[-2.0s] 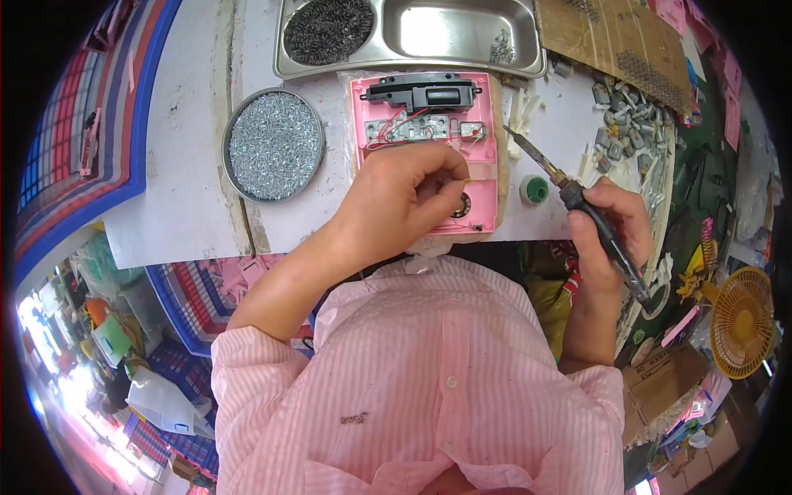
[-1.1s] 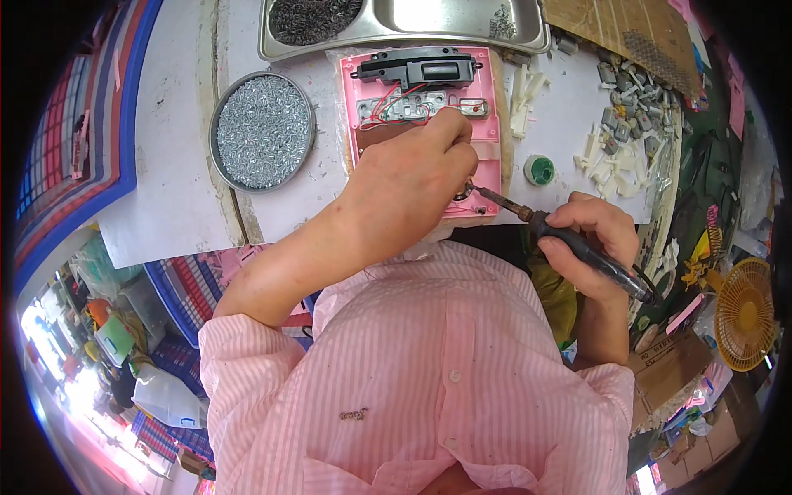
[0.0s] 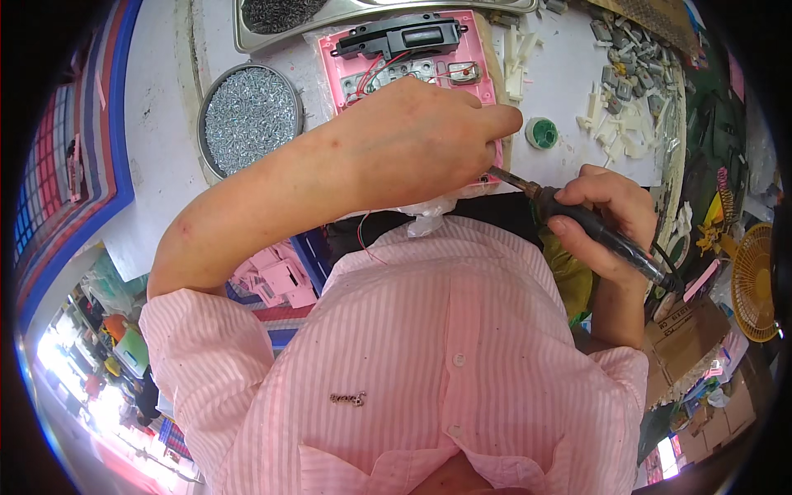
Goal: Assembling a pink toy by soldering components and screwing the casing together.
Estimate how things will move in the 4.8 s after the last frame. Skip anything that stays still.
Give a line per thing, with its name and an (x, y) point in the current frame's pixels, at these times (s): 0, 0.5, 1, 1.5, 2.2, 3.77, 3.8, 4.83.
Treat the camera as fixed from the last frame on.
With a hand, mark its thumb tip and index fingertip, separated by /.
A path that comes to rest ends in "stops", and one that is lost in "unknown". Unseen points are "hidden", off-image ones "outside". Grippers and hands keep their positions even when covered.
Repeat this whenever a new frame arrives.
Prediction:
black soldering iron: (587, 224) (602, 230) (738, 313) (731, 227) stops
pink toy base with electronics: (408, 82) (408, 82) (408, 82) (408, 82) (408, 82) (429, 139) (430, 136) (416, 100)
left hand: (457, 167)/(451, 160) (472, 165)/(479, 139) (447, 156)/(443, 146) (456, 155)/(453, 144) (447, 139)/(451, 126) (439, 100)/(475, 74) (436, 97)/(471, 73) (421, 136)/(434, 86)
right hand: (548, 222)/(564, 197) (573, 233)/(587, 203) (740, 296)/(740, 296) (727, 245)/(720, 231) (480, 174)/(476, 139) (524, 130)/(526, 103) (525, 124)/(528, 98) (484, 108)/(492, 99)

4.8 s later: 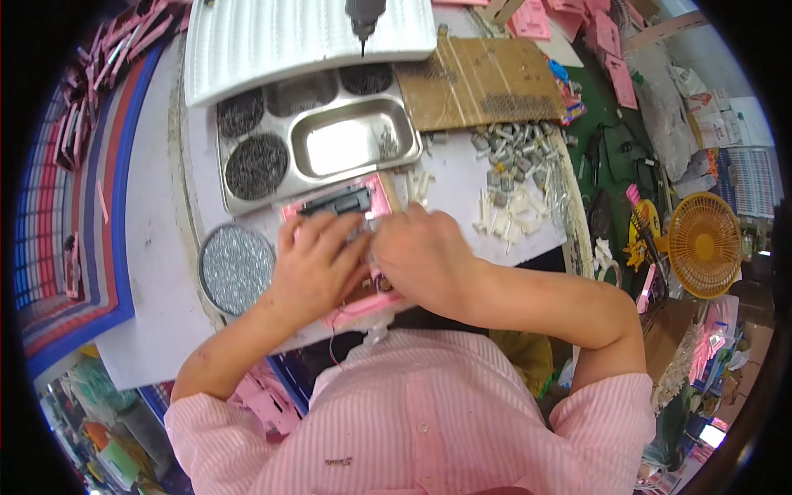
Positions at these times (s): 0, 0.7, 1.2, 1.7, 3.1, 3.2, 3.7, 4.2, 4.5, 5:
pink toy base with electronics: (353, 247) (353, 263) (358, 252) (349, 295) hidden hidden hidden hidden hidden hidden
pink plastic casing cover: hidden hidden (592, 156) (338, 195) (349, 247) stops
grey electric screwdriver: (364, 15) (364, 15) hidden hidden (341, 27) (298, 53) (399, 297) (360, 290) (369, 267) (541, 297)
left hand: (361, 273)/(362, 236) (347, 314)/(367, 251) (354, 292)/(368, 239) (296, 235)/(282, 173) (245, 264)/(237, 267) (237, 258)/(229, 264) (336, 291)/(332, 287) (342, 285)/(335, 283) (304, 283)/(288, 274) (234, 258)/(225, 269)
right hand: (399, 243)/(404, 235) (555, 33)/(560, 29) (678, 166)/(657, 145) (463, 92)/(406, 58) outside outside (347, 313)/(294, 214) (328, 326)/(292, 247) (334, 310)/(305, 236) (460, 333)/(455, 275)

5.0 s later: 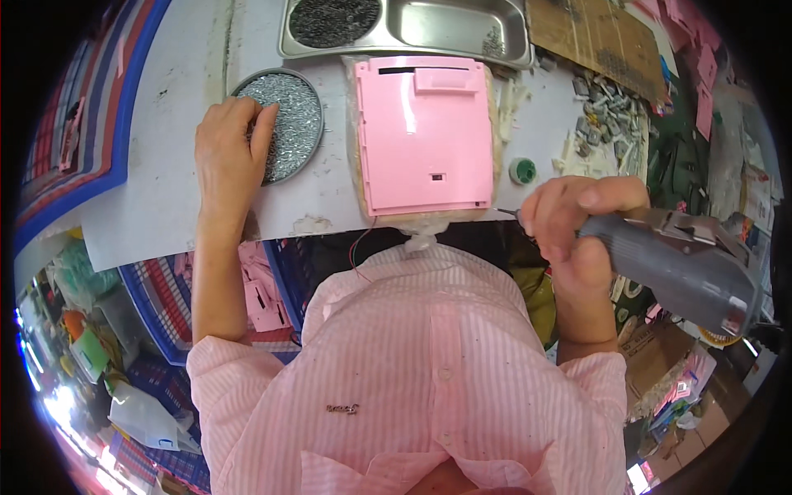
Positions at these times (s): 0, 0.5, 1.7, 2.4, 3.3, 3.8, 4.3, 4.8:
grey electric screwdriver: (656, 257) (623, 278) (659, 152) (682, 150) (693, 134) (625, 36) (620, 3) outside
left hand: (272, 109)/(256, 120) (372, 167)/(369, 159) (459, 165)/(443, 161) (474, 154)/(477, 142) (446, 139)/(448, 125) (272, 118)/(268, 118) (362, 127)/(356, 119) (387, 144)/(375, 135)
right hand: (581, 262)/(592, 193) (524, 253)/(541, 214) (574, 129)/(581, 105) (648, 169)/(620, 91) (668, 139)/(643, 61) (532, 15)/(539, 7) (611, 26)/outside (410, 37)/outside

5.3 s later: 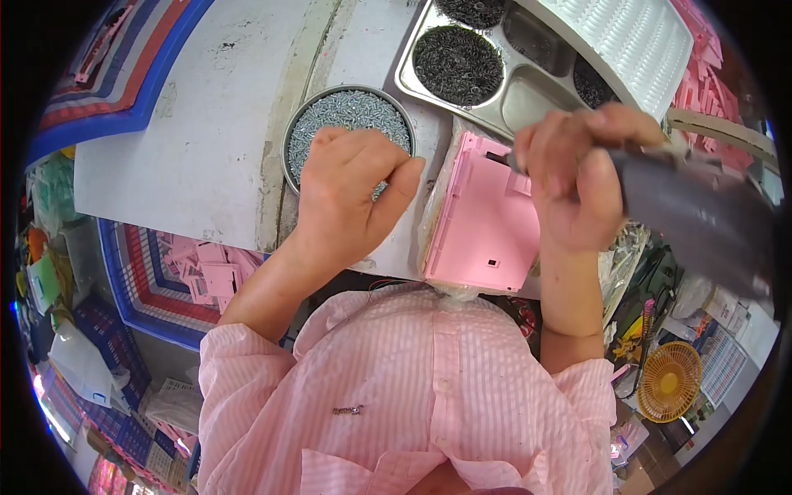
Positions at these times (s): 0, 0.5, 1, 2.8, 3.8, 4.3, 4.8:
grey electric screwdriver: (668, 204) (658, 172) (677, 240) (645, 153) (619, 221) (635, 341) (568, 377)
left hand: (421, 174)/(410, 176) (438, 169)/(434, 157) (465, 188)/(460, 187) (438, 176)/(440, 173) (371, 136)/(356, 141) (447, 242)/(447, 235) (383, 195)/(385, 153)
right hand: (584, 164)/(595, 116) (572, 129)/(575, 82) (661, 241)/(657, 142) (553, 128)/(549, 104) (484, 207)/(504, 177) (594, 353)/(596, 276) (481, 352)/(503, 305)

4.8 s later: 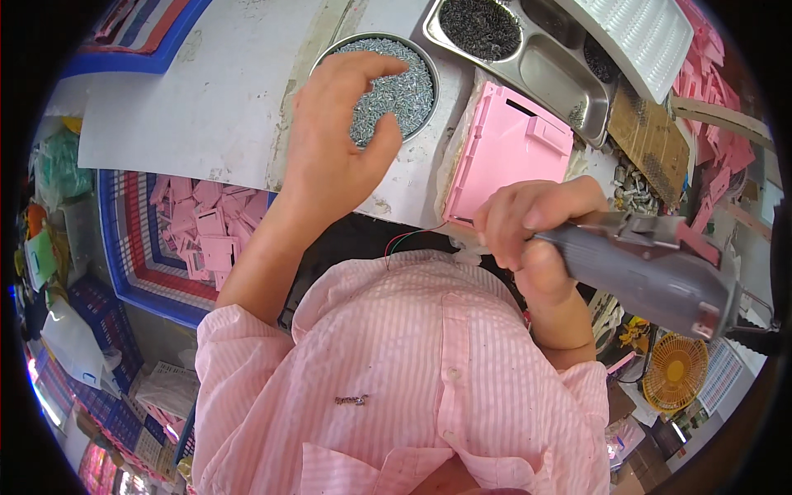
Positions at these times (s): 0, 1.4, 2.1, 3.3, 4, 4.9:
grey electric screwdriver: (625, 270) (732, 219) hidden hidden hidden hidden
right hand: (526, 254)/(540, 214) (708, 223)/(690, 174) (565, 90)/(530, 42) (585, 182)/(574, 199) (558, 264)/(559, 275) (457, 242)/(465, 219)

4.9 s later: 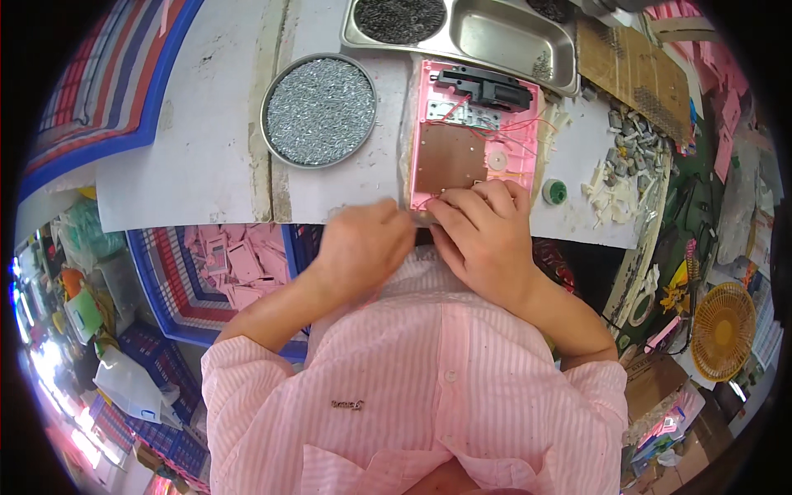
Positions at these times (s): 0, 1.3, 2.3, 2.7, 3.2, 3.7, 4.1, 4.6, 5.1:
pink toy base with electronics: (476, 139) (489, 151) (469, 146) (460, 143) (476, 141) stops
small white plastic part: hidden hidden hidden (592, 179) (596, 177) (589, 179) (604, 186) (594, 180) (570, 81)
left hand: (402, 231)/(396, 228) (429, 229)/(434, 212) (410, 223)/(427, 204) (408, 221)/(424, 203) (578, 169)/(565, 150) (564, 158)/(542, 152) outside outside (504, 26)/(505, 13)

